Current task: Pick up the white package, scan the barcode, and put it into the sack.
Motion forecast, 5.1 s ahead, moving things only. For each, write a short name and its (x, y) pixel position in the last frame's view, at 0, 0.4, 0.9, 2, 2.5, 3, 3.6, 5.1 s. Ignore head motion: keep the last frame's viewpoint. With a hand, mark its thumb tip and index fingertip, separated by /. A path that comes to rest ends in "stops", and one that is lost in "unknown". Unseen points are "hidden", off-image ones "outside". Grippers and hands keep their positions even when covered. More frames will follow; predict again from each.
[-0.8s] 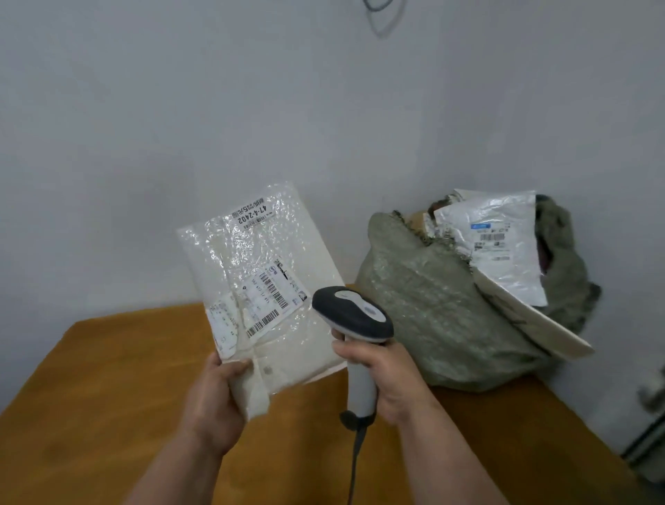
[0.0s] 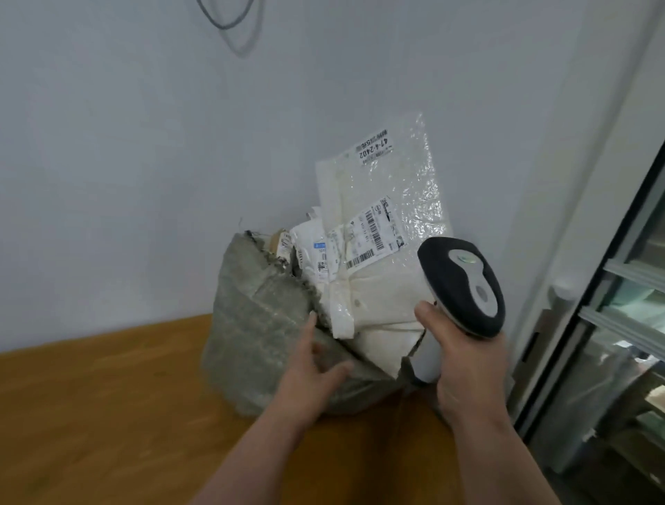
white padded package with barcode labels: (382, 229) (292, 238) stops
black and grey barcode scanner: (453, 307) (423, 302) (382, 279) (365, 273) (340, 272) (345, 291) (391, 279) (167, 392)
green woven sack: (291, 333) (305, 326) (331, 331) (352, 334) (354, 328) (347, 336) (340, 333) (340, 333)
left hand: (355, 359)/(316, 309) (354, 345)/(344, 307) (316, 312)/(326, 311) (268, 305)/(266, 299) (265, 241)/(283, 237) (280, 281)/(285, 274) (281, 290)/(254, 272) (63, 380)/(47, 363)
right hand: (414, 306)/(441, 285) (395, 311)/(420, 282) (358, 288)/(389, 256) (348, 294)/(365, 252) (328, 281)/(331, 264) (333, 302)/(326, 288) (373, 292)/(383, 266) (143, 401)/(146, 405)

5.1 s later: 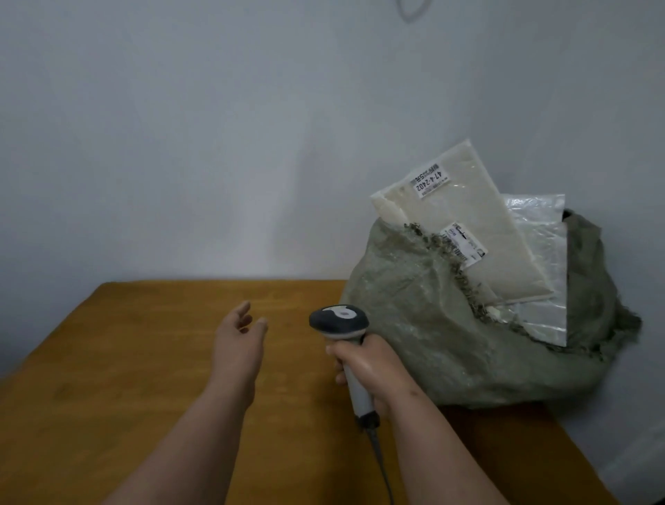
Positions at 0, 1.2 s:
black and grey barcode scanner: (347, 347) (253, 396)
left hand: (262, 315)/(247, 298) (199, 374)/(197, 368)
right hand: (327, 350)/(330, 353) (242, 383)/(254, 390)

